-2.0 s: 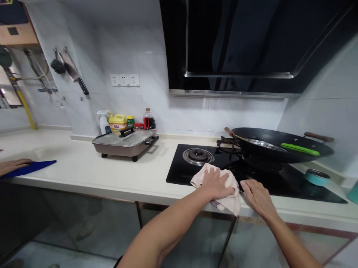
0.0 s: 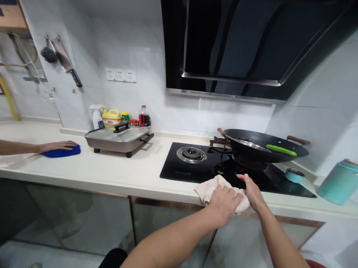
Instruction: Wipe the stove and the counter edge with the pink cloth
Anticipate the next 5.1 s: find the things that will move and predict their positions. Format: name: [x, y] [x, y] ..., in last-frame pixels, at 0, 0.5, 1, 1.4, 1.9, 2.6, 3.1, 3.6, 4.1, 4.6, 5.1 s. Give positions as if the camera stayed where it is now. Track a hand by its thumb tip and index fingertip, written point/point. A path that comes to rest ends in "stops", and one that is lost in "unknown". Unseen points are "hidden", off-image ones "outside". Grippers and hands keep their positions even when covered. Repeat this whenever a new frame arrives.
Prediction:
pink cloth: [219, 194] [171, 191] [101, 185] [151, 188] [214, 196] [189, 193] [214, 194] [263, 202] [258, 178] [232, 185] [199, 168]
left hand: [239, 212]/[238, 196] [181, 206]/[187, 189] [112, 192]/[119, 180] [163, 200]/[166, 185] [232, 211]/[231, 195] [163, 173]/[163, 171] [162, 173]/[162, 172] stops

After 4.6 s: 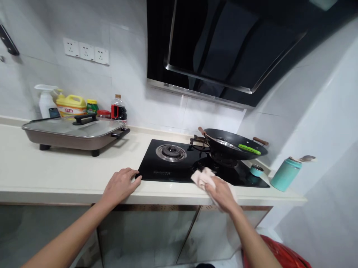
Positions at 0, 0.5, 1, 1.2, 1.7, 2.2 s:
pink cloth: [210, 184] [180, 168] [200, 159] [201, 161] [199, 160] [184, 161]
right hand: [208, 184]/[206, 183] [179, 162]/[178, 159] [198, 155]/[202, 154] [199, 160]/[204, 157] [207, 170]/[202, 161] [185, 168]/[183, 161]

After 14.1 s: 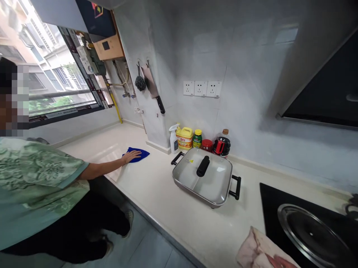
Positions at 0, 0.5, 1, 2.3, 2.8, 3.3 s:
pink cloth: hidden [204, 233] [168, 214] [247, 208] [244, 179] [228, 239]

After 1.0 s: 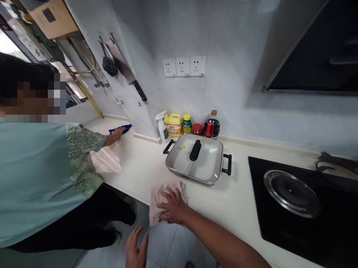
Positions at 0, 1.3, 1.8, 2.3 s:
pink cloth: [167, 201] [237, 181] [233, 157] [223, 210]
right hand: [160, 219]/[157, 207] [234, 177]/[229, 172] [225, 154]/[224, 149] [218, 228]/[212, 216]

